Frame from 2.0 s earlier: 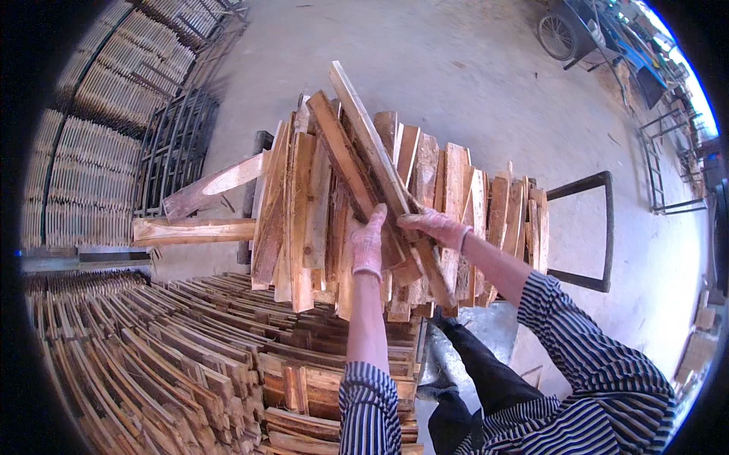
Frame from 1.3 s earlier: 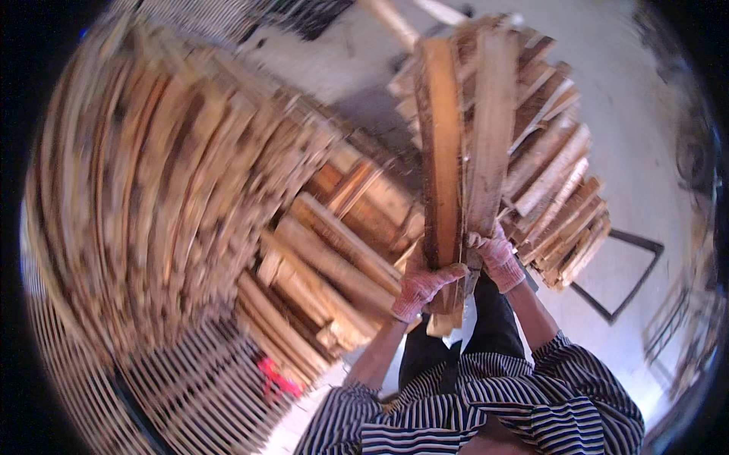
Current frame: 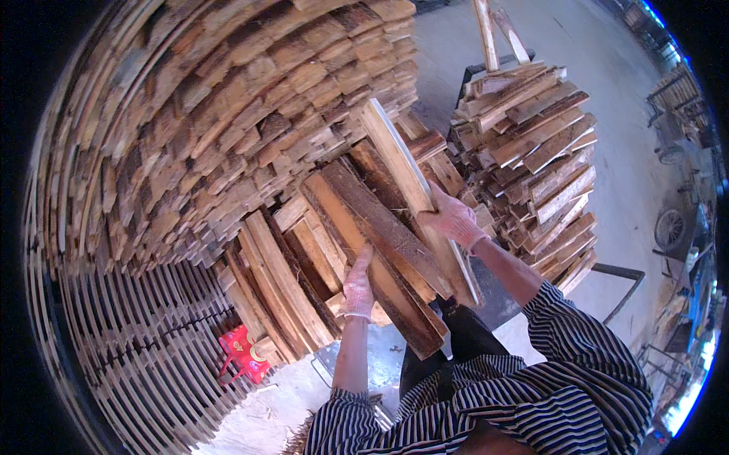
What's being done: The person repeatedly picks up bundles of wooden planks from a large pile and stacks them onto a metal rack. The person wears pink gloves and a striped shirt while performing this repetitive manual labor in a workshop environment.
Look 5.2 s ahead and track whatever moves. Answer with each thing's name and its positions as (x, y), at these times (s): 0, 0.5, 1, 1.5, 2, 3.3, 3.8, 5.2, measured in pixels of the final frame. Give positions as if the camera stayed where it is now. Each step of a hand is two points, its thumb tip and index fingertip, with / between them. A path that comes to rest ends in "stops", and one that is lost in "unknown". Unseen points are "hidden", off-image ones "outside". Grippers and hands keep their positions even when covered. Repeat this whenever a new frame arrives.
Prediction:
long pale plank: (419, 199) (411, 183) (421, 193) stops
orange bark-edged plank: (367, 259) (362, 234) (364, 237) (374, 230) stops
thin ragged bark slab: hidden hidden hidden (352, 288) (249, 336) (318, 257) (314, 261) (317, 263)
left hand: (366, 247)/(369, 245) (373, 234)/(348, 237) (368, 239)/(334, 244) (313, 272)/(338, 258) (226, 327)/(241, 308) (268, 327)/(259, 322) (280, 301)/(264, 300) (268, 313)/(253, 311)
right hand: (422, 218)/(431, 182) (429, 232)/(439, 199) (452, 224)/(459, 202) (396, 288)/(375, 301) (304, 363)/(292, 332) (325, 281)/(327, 255) (320, 280)/(326, 254) (284, 304)/(275, 285)

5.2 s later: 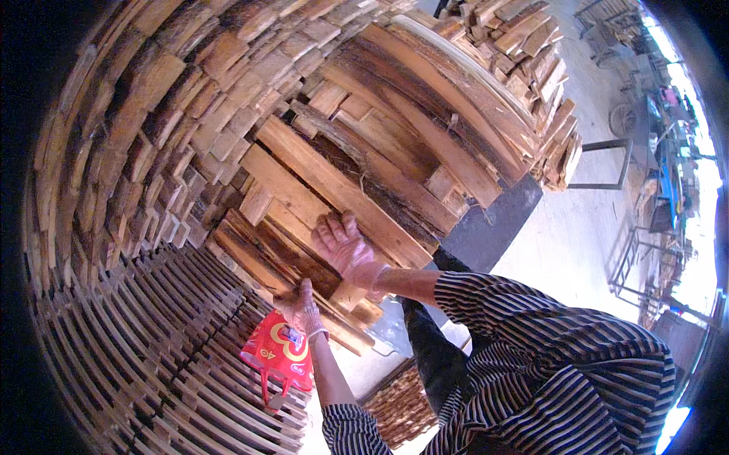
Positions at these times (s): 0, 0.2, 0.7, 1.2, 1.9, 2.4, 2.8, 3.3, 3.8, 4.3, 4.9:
orange bark-edged plank: (416, 123) (416, 123) (416, 123) (416, 123) (416, 123) (416, 123) (416, 123) (416, 123) (416, 123) (416, 123) (411, 109)
thin ragged bark slab: (376, 165) (376, 165) (376, 165) (376, 165) (376, 165) (376, 165) (376, 165) (410, 199) (531, 202) hidden hidden
wide light tan plank: (342, 191) (342, 191) (333, 187) (306, 209) (284, 250) (287, 277) stops
tan plank with dark bark edge: hidden hidden hidden (340, 192) (340, 192) (338, 184) (298, 253) stops
narrow reddish-brown plank: (290, 273) (290, 275) (281, 287) (273, 290) (269, 293) stops
left hand: (304, 281)/(278, 291) (300, 281)/(274, 294) (291, 281)/(270, 296) (293, 279)/(273, 293) (270, 289)/(263, 286) (276, 292)/(260, 291) (271, 293)/(257, 292) (265, 293)/(262, 288) (370, 167)/(361, 165) (404, 140)/(384, 142) (404, 128)/(387, 135)
right hand: (333, 250)/(314, 224) (336, 246)/(321, 225) (360, 227)/(349, 186) (334, 251)/(327, 203) (310, 290)/(303, 257) (347, 202)/(343, 170) (319, 236)/(314, 205) (419, 215)/(402, 206) (516, 226)/(506, 186) (607, 155)/(614, 137) (443, 133)/(434, 88)

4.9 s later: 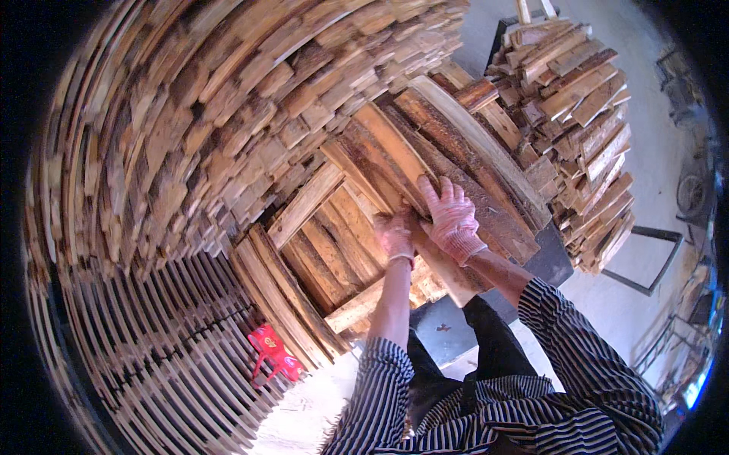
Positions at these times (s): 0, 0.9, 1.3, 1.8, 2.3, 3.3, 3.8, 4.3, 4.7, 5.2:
wide brown tapered plank: (461, 188) (461, 188) (461, 188) (461, 188) (461, 188) (461, 188) (461, 188) (461, 188) (461, 188) (449, 167)
orange bark-edged plank: (412, 188) (328, 256) (323, 262) (306, 269) (310, 267) (284, 292) (283, 294) (283, 294) (283, 294) hidden
left hand: (402, 205)/(393, 204) (293, 313)/(297, 302) (282, 311)/(293, 298) (305, 292)/(315, 281) (279, 323)/(286, 308) (282, 316)/(279, 304) (278, 315)/(287, 307) (277, 315)/(282, 311) (277, 311)/(264, 310) (335, 282)/(308, 274)
right hand: (428, 224)/(426, 177) (336, 285)/(331, 250) (297, 301)/(290, 277) (326, 320)/(320, 277) (328, 297)/(326, 261) (318, 301)/(320, 266) (369, 229)/(371, 203) (337, 278)/(352, 248) (365, 234)/(367, 202) (427, 189)/(439, 152)

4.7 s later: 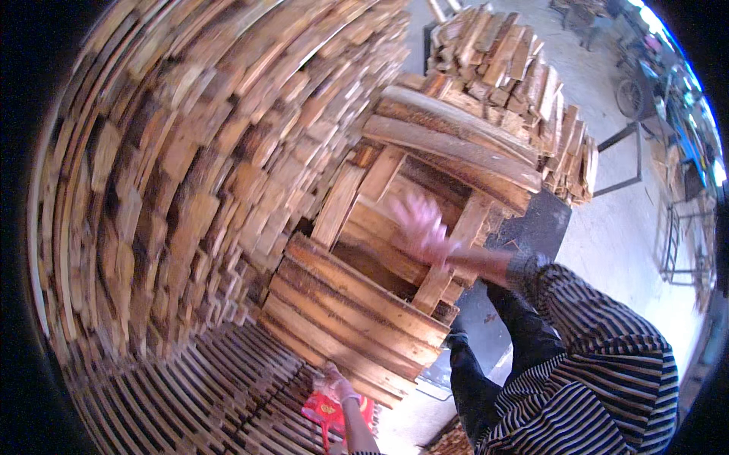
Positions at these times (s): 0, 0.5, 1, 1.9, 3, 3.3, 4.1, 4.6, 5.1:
long pale plank: (461, 117) (461, 117) (461, 117) (461, 117) (461, 117) (461, 117) (461, 117) (461, 117) (446, 139)
dark bark-covered plank: (456, 131) (456, 131) (456, 131) (456, 131) (451, 139) (423, 155) (398, 228) stops
wide brown tapered plank: (450, 150) (440, 151) (432, 174) (378, 263) stops
left hand: (329, 362)/(313, 369) (379, 303)/(347, 312) (375, 305)/(322, 309) (376, 311)/(321, 307) (375, 319)/(328, 316) (378, 316)/(329, 311) (380, 316)/(333, 318) (374, 321)/(315, 317) (375, 325)/(349, 330)
right hand: (398, 231)/(391, 197) (436, 167)/(432, 134) (431, 182)/(415, 155) (443, 180)/(424, 158) (452, 147)/(438, 125) (439, 182)/(425, 146) (388, 245)/(389, 214) (379, 239)/(382, 217) (433, 153)/(428, 129)

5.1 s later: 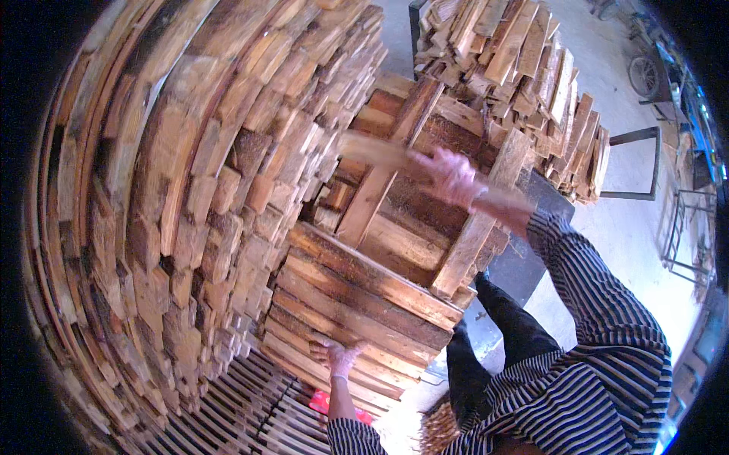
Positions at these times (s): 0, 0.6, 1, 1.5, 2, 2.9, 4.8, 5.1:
long pale plank: (433, 171) (389, 257) (389, 257) (389, 257) (389, 257) (389, 257) (386, 258) (372, 253)
small bundle of brown planks: hidden (526, 45) (526, 45) (543, 51) (545, 59) (455, 210) (401, 227) (398, 230)
left hand: (365, 347)/(343, 345) (353, 318)/(328, 315) (430, 199)/(391, 179) (510, 89)/(488, 56) (554, 126)/(535, 107) (452, 217)/(449, 208) (376, 241)/(350, 240) (377, 252)/(346, 247)
right hand: (417, 188)/(412, 155) (419, 250)/(418, 210) (534, 79)/(551, 71) (564, 63)/(555, 65) (562, 78)/(557, 79) (502, 229)/(480, 181) (414, 254)/(401, 221) (387, 230)/(397, 224)

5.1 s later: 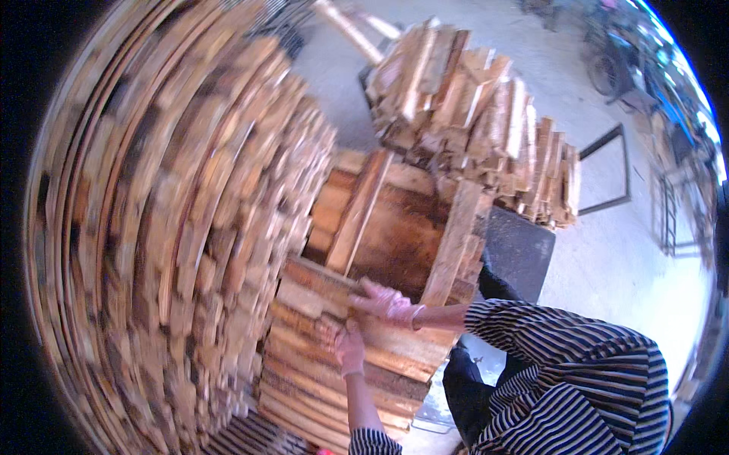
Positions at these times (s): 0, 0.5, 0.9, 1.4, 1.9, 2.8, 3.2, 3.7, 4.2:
small bundle of brown planks: (367, 298) (354, 309) stops
bundle of long mixed planks: (427, 71) (427, 71) (427, 71) (417, 75) (447, 73) (452, 105) (308, 197) (272, 372) (387, 369)
left hand: (351, 320)/(323, 318) (405, 154)/(379, 151) (418, 98)/(393, 89) (413, 101)/(390, 99) (433, 105)/(406, 103) (470, 126)/(449, 120) (431, 238)/(345, 213) (331, 397)/(323, 370) (353, 379)/(361, 357)
right hand: (353, 301)/(366, 293) (430, 214)/(419, 187) (479, 83)/(485, 69) (500, 75)/(497, 86) (488, 91)/(492, 91) (487, 169)/(478, 149) (446, 300)/(406, 229) (408, 389)/(376, 327) (377, 294)/(368, 259)

